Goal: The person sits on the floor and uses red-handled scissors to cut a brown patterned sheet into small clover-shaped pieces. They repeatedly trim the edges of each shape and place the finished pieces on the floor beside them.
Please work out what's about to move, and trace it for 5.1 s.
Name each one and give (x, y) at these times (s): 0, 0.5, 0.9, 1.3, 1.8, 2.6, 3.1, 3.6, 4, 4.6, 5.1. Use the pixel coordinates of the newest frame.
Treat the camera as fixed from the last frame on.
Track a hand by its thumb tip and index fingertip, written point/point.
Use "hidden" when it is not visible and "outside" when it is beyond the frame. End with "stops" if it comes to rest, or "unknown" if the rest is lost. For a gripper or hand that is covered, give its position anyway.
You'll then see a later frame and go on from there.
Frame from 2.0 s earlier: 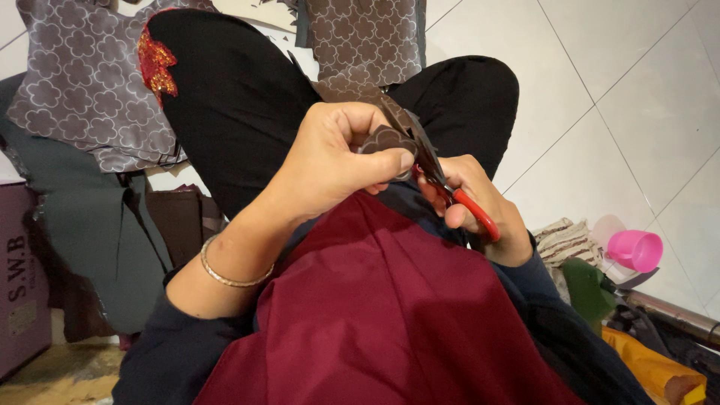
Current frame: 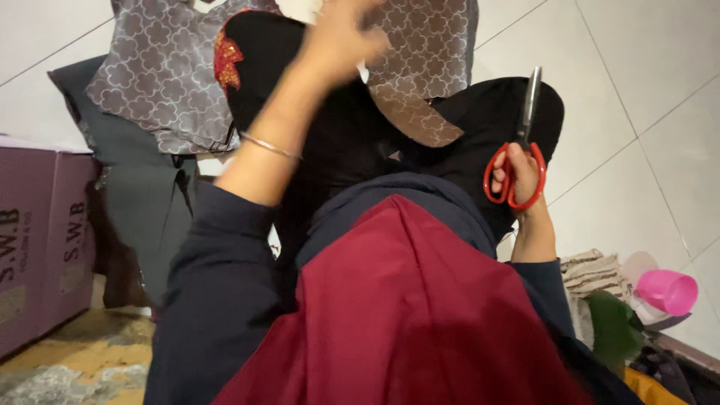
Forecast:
red-handled scissors: (523, 144) (513, 141) (516, 171) (548, 151) (567, 159) (570, 138) (566, 147) (559, 137) (569, 137) (572, 142) (557, 122)
brown clover-patterned sheet: (412, 115) (416, 113) (497, 110) (522, 93) (571, 94) (521, 99) (499, 93) (517, 67) (459, 75) (491, 113) (495, 102)
right hand: (516, 143)/(499, 163) (498, 145)/(487, 165) (534, 150)/(468, 141) (486, 160)/(500, 116) (503, 164)/(541, 118) (510, 157)/(510, 137) (503, 161)/(499, 147) (502, 159)/(496, 136) (510, 159)/(507, 134) (512, 162)/(504, 144) (493, 148)/(485, 130)

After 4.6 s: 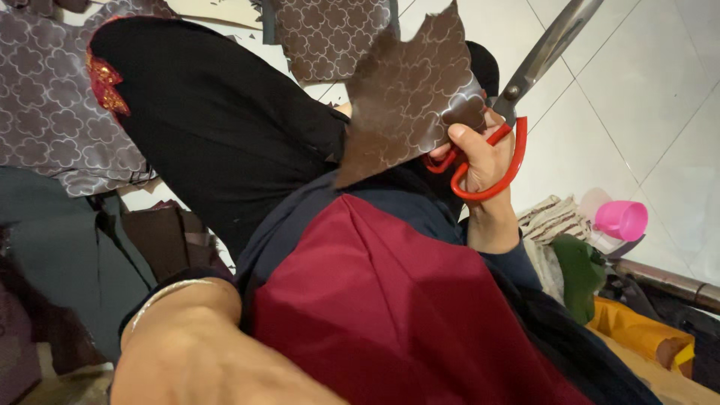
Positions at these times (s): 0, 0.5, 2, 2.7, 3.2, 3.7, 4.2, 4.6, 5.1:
red-handled scissors: (511, 98) (492, 81) (426, 179) stops
brown clover-patterned sheet: (407, 99) (406, 86) (291, 79) (299, 82) (299, 81) (304, 82) (309, 76) (306, 83) (312, 86)
left hand: outside (412, 229)/(379, 215) (383, 133)/(389, 143) (384, 140)/(390, 130) (384, 143)/(391, 134) (383, 139)/(388, 140) (372, 135)/(380, 131) (376, 142)/(381, 131) (380, 150)/(394, 134)
right hand: (457, 128)/(447, 111) (435, 120)/(424, 101) (424, 225)/(416, 189) (424, 230)/(427, 200) (428, 227)/(438, 202) (426, 226)/(431, 203) (425, 220)/(436, 201) (432, 222)/(438, 205) (427, 218)/(430, 208)

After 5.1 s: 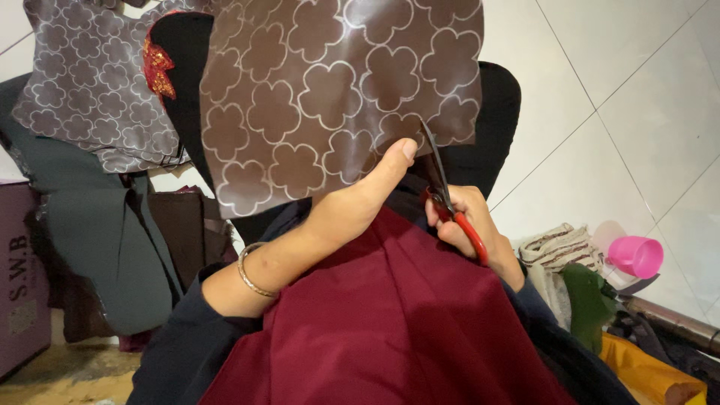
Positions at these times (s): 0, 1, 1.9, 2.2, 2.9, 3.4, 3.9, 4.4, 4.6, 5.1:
red-handled scissors: (443, 195) (436, 191) (433, 188) stops
brown clover-patterned sheet: (341, 92) (330, 103) (337, 113) stops
left hand: (399, 159)/(414, 145) (406, 146)/(423, 168) (416, 150)/(421, 208) (415, 150)/(421, 212) (418, 149)/(424, 205) (418, 157)/(419, 199) (419, 160)/(416, 200) (422, 162)/(416, 199) (422, 163)/(413, 196) (412, 158)/(417, 190)
right hand: (439, 229)/(441, 222) (457, 229)/(431, 229) (452, 225)/(416, 221) (456, 223)/(417, 226) (454, 222)/(411, 224) (449, 227)/(423, 223) (446, 227)/(423, 223) (443, 226)/(425, 222) (440, 225)/(426, 223) (440, 227)/(421, 220)

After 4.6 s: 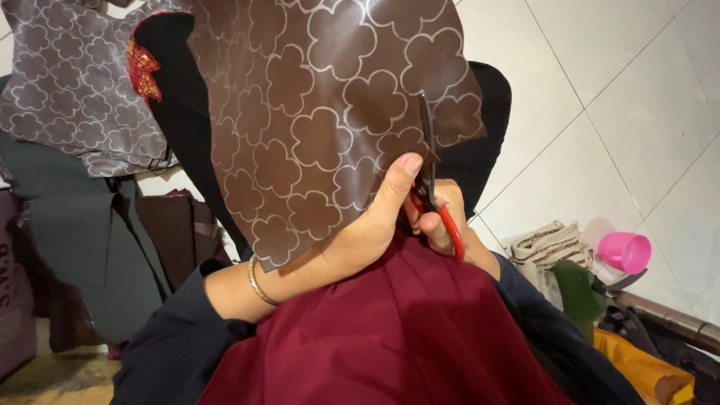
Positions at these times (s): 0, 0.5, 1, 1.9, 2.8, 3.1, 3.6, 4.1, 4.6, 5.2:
red-handled scissors: (426, 188) (425, 185) (469, 148) (483, 62) (451, 166) (449, 167) (444, 170) (448, 172) (448, 172) (458, 170)
brown clover-patterned sheet: (328, 121) (327, 118) (294, 82) (363, 86) (333, 83) (337, 78) (344, 79) (354, 83) (364, 90) (363, 92)
left hand: (414, 164)/(406, 197) (404, 158)/(410, 191) (345, 126)/(339, 110) (370, 115)/(381, 95) (374, 115)/(370, 87) (379, 116)/(378, 95) (386, 117)/(386, 108) (391, 122)/(392, 113) (399, 131)/(399, 120) (403, 134)/(399, 121)
right hand: (434, 225)/(419, 223) (433, 227)/(414, 220) (453, 179)/(434, 160) (403, 92)/(424, 87) (435, 206)/(446, 178) (434, 205)/(449, 182) (431, 207)/(445, 186) (438, 209)/(455, 190) (436, 207)/(451, 187) (450, 207)/(466, 188)

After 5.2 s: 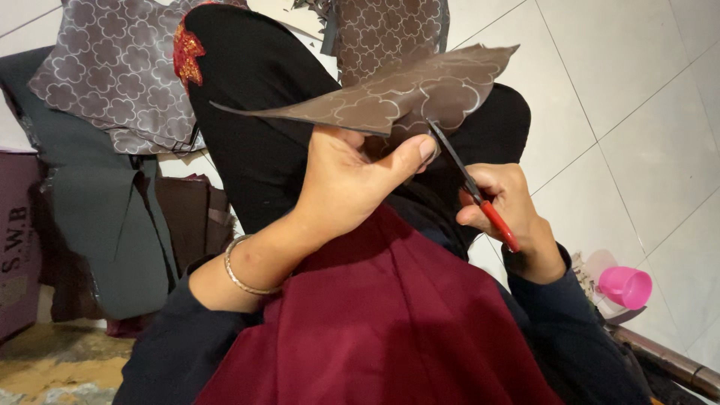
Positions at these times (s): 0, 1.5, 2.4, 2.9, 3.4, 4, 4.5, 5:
red-handled scissors: (471, 187) (474, 187) (471, 191) (472, 191) (479, 186) (514, 165) (491, 141) (441, 181)
brown clover-patterned sheet: (394, 99) (409, 108) (415, 114) (421, 119) (426, 107) (379, 42) stops
small brown clover piece: hidden hidden hidden hidden (404, 159) (415, 132) (426, 131) (394, 94)
left hand: (427, 144)/(425, 131) (426, 158)/(428, 135) (431, 169)/(434, 137) (425, 174)/(437, 137) (417, 175)/(433, 135) (440, 143)/(435, 121) (436, 141)/(438, 128) (402, 107)/(404, 93)
right hand: (461, 221)/(477, 205) (478, 226)/(486, 213) (490, 233)/(481, 221) (493, 231)/(486, 221) (502, 222)/(491, 219) (488, 194)/(463, 171) (438, 158)/(434, 155) (421, 203)/(429, 193)

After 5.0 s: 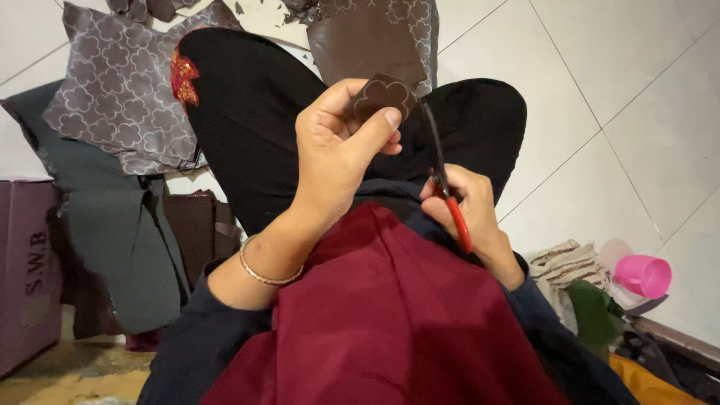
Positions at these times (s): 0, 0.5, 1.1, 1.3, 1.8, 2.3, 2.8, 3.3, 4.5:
red-handled scissors: (441, 180) (441, 188) (440, 190) (441, 190) (440, 195) (439, 191) (457, 189) (486, 116) (447, 189)
small brown clover piece: (385, 99) (391, 107) (393, 107) (393, 106) (393, 110) (386, 105) (360, 91) (421, 128) (413, 76)
left hand: (394, 111)/(394, 97) (403, 123)/(405, 101) (408, 123)/(408, 97) (407, 123)/(406, 97) (407, 125)/(403, 96) (402, 120)/(396, 84) (378, 101)/(353, 82) (417, 148)/(399, 109) (394, 111)/(397, 78)
right hand: (422, 203)/(431, 193) (422, 218)/(432, 207) (421, 221)/(430, 208) (421, 219)/(430, 208) (423, 224)/(431, 209) (422, 224)/(446, 214) (441, 217)/(441, 195) (447, 140)/(442, 148) (427, 213)/(439, 204)

